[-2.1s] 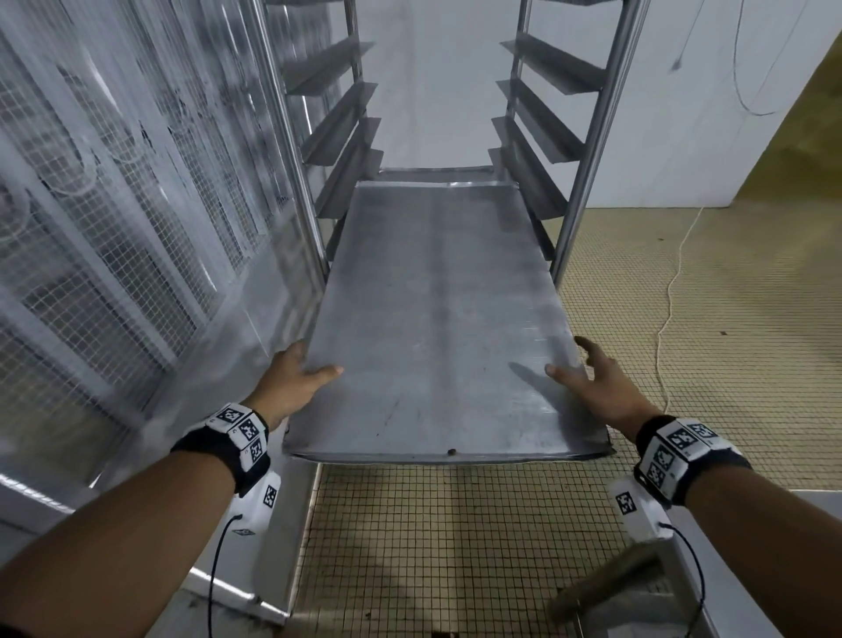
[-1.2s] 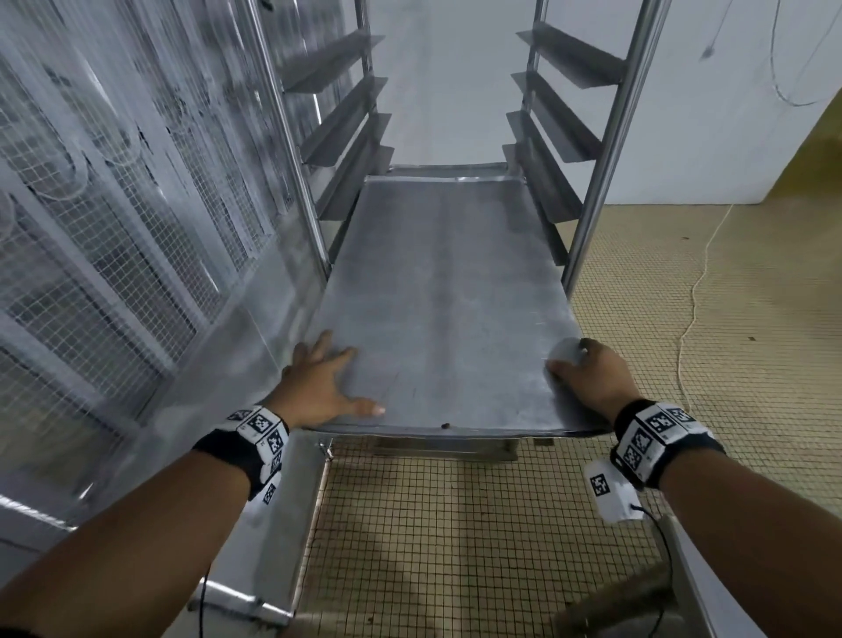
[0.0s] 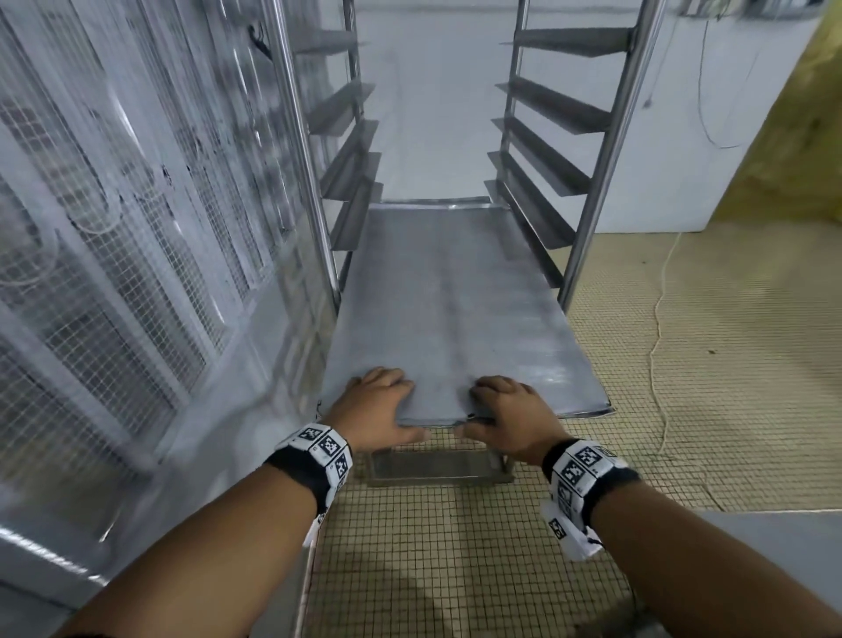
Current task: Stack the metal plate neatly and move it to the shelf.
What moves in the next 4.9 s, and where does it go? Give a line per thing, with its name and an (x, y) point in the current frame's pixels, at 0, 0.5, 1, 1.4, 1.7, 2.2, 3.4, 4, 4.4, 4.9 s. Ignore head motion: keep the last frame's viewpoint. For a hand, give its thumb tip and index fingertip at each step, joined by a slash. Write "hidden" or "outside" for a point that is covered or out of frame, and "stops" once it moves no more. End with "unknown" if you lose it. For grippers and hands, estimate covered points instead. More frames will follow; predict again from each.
flat metal tray: (450, 297) (448, 271) (449, 234) (449, 220) (447, 212) (441, 220) hidden hidden hidden hidden
left hand: (430, 433)/(413, 380) (432, 385)/(421, 348) (433, 327)/(424, 309) (434, 299)/(421, 291) (435, 290)/(420, 284) (452, 311)/(431, 290) outside outside outside outside
right hand: (456, 426)/(470, 386) (453, 383)/(464, 352) (457, 323)/(463, 309) (456, 301)/(456, 289) (453, 292)/(454, 284) (503, 334)/(513, 322) outside outside outside outside

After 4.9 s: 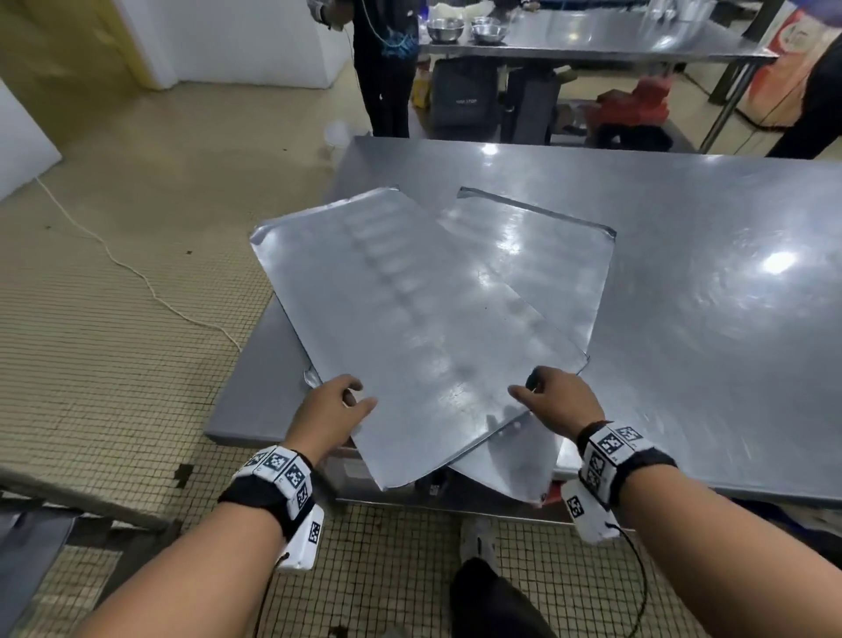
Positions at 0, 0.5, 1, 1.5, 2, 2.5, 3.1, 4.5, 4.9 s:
flat metal tray: (410, 322) (399, 317) (405, 318) (406, 310) (414, 311) (411, 298) (410, 286) (487, 301) (488, 305)
left hand: (377, 397)/(365, 391) (334, 340)/(322, 340) (330, 332)/(316, 334) (331, 316)/(314, 315) (341, 300)/(323, 297) (334, 291)/(321, 291) (336, 275)/(321, 268) (400, 271)/(388, 276) (388, 300)/(368, 308)
right hand: (511, 387)/(529, 395) (500, 297)/(513, 281) (481, 284)/(491, 275) (483, 288)/(492, 274) (501, 307)/(516, 290) (492, 274)/(508, 269) (500, 270)/(512, 258) (578, 337)/(595, 333) (576, 361)/(587, 363)

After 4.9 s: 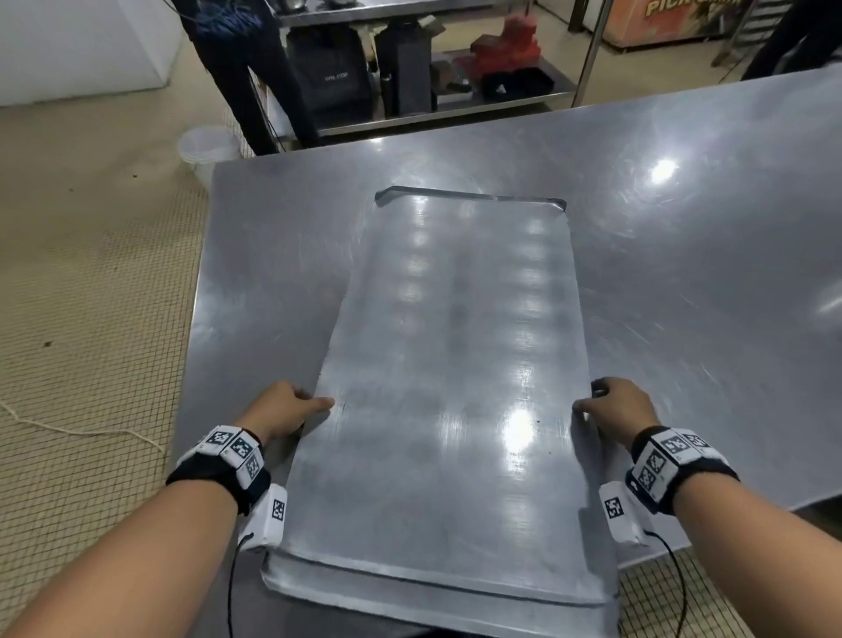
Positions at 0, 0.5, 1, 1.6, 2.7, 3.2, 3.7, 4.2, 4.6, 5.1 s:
flat metal tray: (460, 368) (515, 347) (591, 370) (612, 397) (605, 403) (616, 445) (602, 453) (601, 462) (600, 469) (627, 476)
flat metal tray: (441, 602) (441, 602) (602, 553) (610, 556) (618, 576) outside outside outside outside outside
left hand: (335, 402)/(311, 418) (412, 422)/(393, 438) (605, 576)/(553, 534) (610, 614)/(580, 607) (507, 624)/(467, 596) outside/(481, 607) (508, 615)/(460, 625) (507, 617)/(470, 629) (511, 625)/(478, 631) (516, 620)/outside
right hand: (579, 406)/(589, 402) (628, 382)/(639, 350) (668, 531)/(656, 499) (693, 585)/(689, 565) (775, 534)/(780, 492) (788, 510)/(795, 472) (763, 515)/(771, 498) (769, 501)/(778, 516) (773, 518)/(767, 514) (795, 495)/(778, 484)

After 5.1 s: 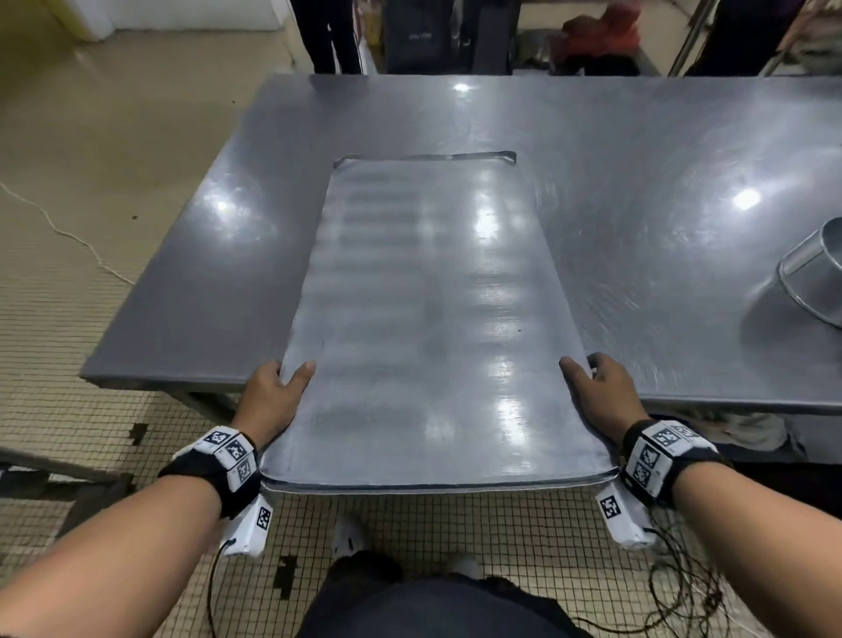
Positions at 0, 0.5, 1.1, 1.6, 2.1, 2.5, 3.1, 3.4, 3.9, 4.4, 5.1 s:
flat metal tray: (432, 303) (346, 228) (118, 68) outside hidden outside outside outside outside outside outside
flat metal tray: (437, 489) (360, 412) (249, 301) (139, 308) outside outside outside outside outside outside outside
left hand: (313, 362)/(303, 377) (217, 296)/(205, 316) outside outside unknown
right hand: (564, 356)/(575, 365) (481, 274)/(495, 282) (323, 108)/(345, 103) outside/(163, 3) outside outside outside outside outside outside outside

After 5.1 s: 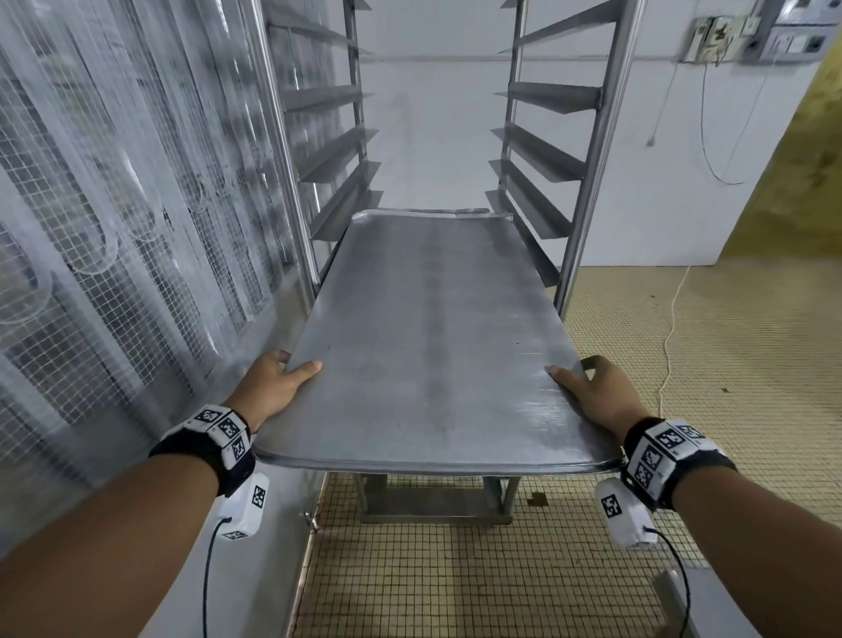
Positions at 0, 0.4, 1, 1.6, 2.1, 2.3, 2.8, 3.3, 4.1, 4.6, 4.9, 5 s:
flat metal tray: (446, 267) (446, 267) (446, 267) (446, 267) (446, 267) (446, 267) (446, 267) (446, 267) (446, 267) (442, 247) (445, 230) (446, 225)
flat metal tray: (435, 325) (435, 319) (433, 322) (434, 311) (436, 286) (438, 274) (442, 242) (443, 222) (436, 202) (437, 204) (439, 197) (439, 194)
flat metal tray: (437, 470) (438, 459) (431, 457) (438, 432) (437, 389) (439, 370) (443, 318) (442, 287) (436, 266) (438, 263) (440, 255) (440, 251)
steel tray rack trolley: (435, 243) (435, 243) (435, 243) (435, 243) (435, 243) (435, 243) (435, 243) (435, 243) (435, 243) (439, 208) (441, 200) (441, 197)
left hand: (321, 362)/(305, 366) (324, 354)/(304, 358) (319, 359)/(295, 346) (411, 437)/(402, 393) (410, 390)/(401, 367) (411, 372)/(402, 351) (413, 322)/(405, 309) (419, 291)/(407, 284) (355, 177)/(333, 164) (299, 119)/(266, 107) (295, 92)/(277, 109) (296, 92)/(279, 110)
right hand: (550, 367)/(575, 370) (542, 367)/(577, 347) (480, 471)/(475, 417) (472, 434)/(479, 397) (478, 388)/(476, 371) (476, 370)/(475, 358) (470, 319)/(469, 312) (466, 292)/(466, 285) (538, 170)/(549, 166) (600, 101)/(609, 123) (595, 98)/(608, 122) (593, 98)/(608, 116)

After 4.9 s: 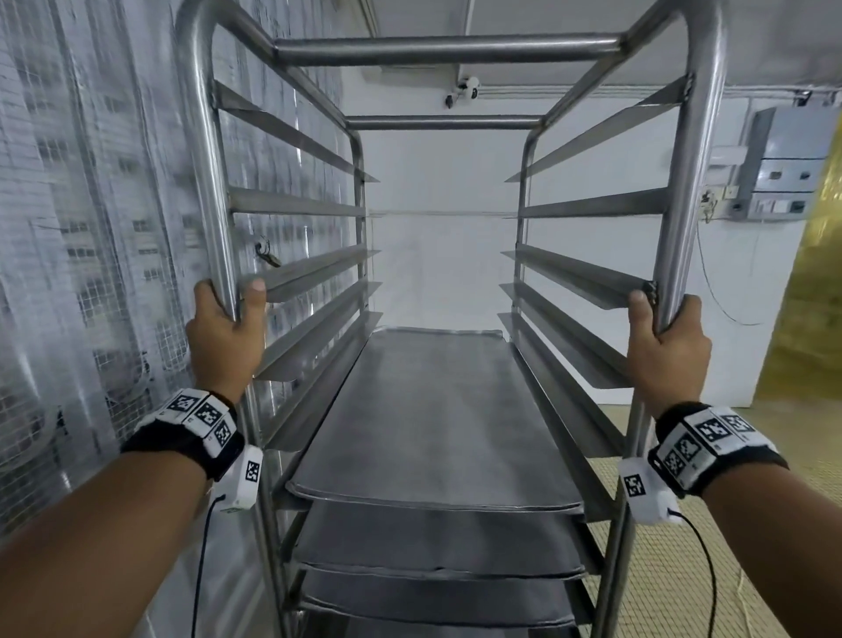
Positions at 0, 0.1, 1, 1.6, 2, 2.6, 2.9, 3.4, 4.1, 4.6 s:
flat metal tray: (441, 542) (441, 536) (442, 461) (422, 419) (423, 394) (423, 364) (423, 353) (424, 339) (426, 324) (427, 318)
flat metal tray: (438, 409) (439, 404) (436, 353) (416, 324) (418, 309) (424, 291) (422, 285) (419, 277) (425, 269) (425, 266)
flat metal tray: (437, 508) (438, 499) (437, 415) (413, 369) (415, 348) (422, 322) (420, 313) (418, 302) (424, 291) (424, 286)
steel tray rack trolley: (441, 410) (440, 407) (439, 374) (424, 351) (425, 337) (426, 318) (426, 311) (426, 302) (428, 292) (429, 289)
left hand: (254, 281)/(234, 296) (257, 280)/(237, 295) (301, 267)/(289, 282) (308, 258)/(297, 266) (325, 255)/(318, 265) (349, 258)/(342, 267) (355, 257)/(350, 264) (365, 253)/(359, 260) (376, 253)/(372, 260) (381, 252)/(377, 261)
right hand: (646, 294)/(663, 320) (641, 293)/(660, 311) (594, 273)/(603, 296) (540, 271)/(549, 286) (523, 265)/(531, 279) (502, 262)/(510, 271) (496, 264)/(501, 273) (485, 263)/(491, 272) (477, 258)/(482, 266) (475, 257)/(480, 264)

